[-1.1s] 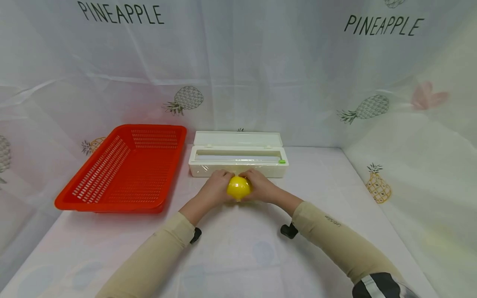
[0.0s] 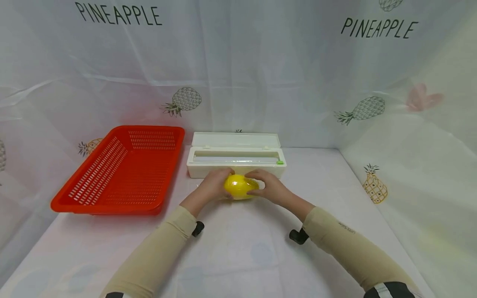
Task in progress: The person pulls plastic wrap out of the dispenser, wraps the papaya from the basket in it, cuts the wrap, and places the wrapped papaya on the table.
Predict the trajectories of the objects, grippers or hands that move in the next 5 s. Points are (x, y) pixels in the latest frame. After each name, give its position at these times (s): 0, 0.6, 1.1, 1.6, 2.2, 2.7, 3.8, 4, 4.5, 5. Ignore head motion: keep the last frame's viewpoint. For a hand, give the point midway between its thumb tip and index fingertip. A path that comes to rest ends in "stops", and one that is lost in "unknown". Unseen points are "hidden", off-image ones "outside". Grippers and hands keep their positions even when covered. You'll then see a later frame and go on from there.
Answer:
left hand: (234, 188) (233, 188) (229, 186) (232, 184) (229, 184) (227, 183) (232, 178) stops
right hand: (246, 187) (247, 193) (248, 189) (247, 188) (245, 187) (245, 186) (246, 177) (245, 177) (250, 178) (247, 184)

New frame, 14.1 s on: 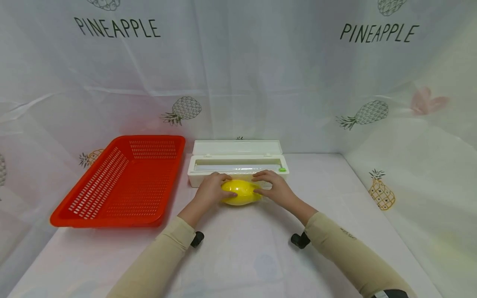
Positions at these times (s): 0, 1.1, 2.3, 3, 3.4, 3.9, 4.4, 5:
green slide cutter: (282, 170) (282, 170) (283, 169) (279, 169) (275, 169) (266, 169) (256, 169) (241, 170)
left hand: (234, 189) (265, 170) (284, 171) (281, 172) (276, 172) (268, 172) (257, 172) (240, 173)
right hand: (255, 188) (280, 169) stops

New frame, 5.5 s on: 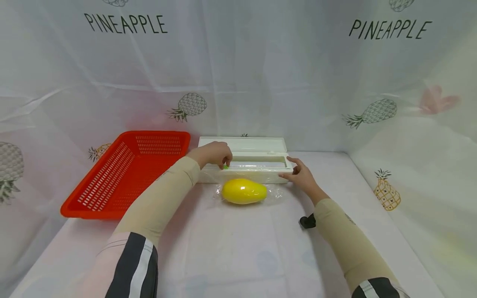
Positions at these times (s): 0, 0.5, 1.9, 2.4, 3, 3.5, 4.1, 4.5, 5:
left hand: (225, 170) (215, 170) (230, 168) (233, 171) stops
right hand: (286, 167) (286, 166) (286, 166) (286, 166) (286, 159) (259, 170) (256, 171) (256, 172) (250, 179)

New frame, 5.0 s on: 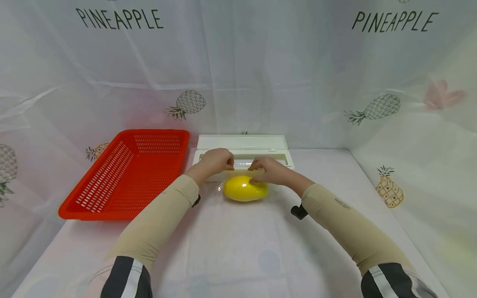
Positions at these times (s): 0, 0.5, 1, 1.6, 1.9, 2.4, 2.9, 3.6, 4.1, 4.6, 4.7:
clear plastic wrap sheet: (244, 180) (243, 179) (242, 179) (243, 181) (243, 183) (242, 184) (244, 185) (242, 187) (241, 189) stops
left hand: (232, 171) (232, 173) (234, 176) (235, 183) (236, 187) (240, 183) (242, 184) stops
right hand: (250, 178) (249, 181) (248, 179) (248, 180) (248, 181) (247, 181) (249, 183) (246, 185) (247, 190) (250, 193) (251, 194)

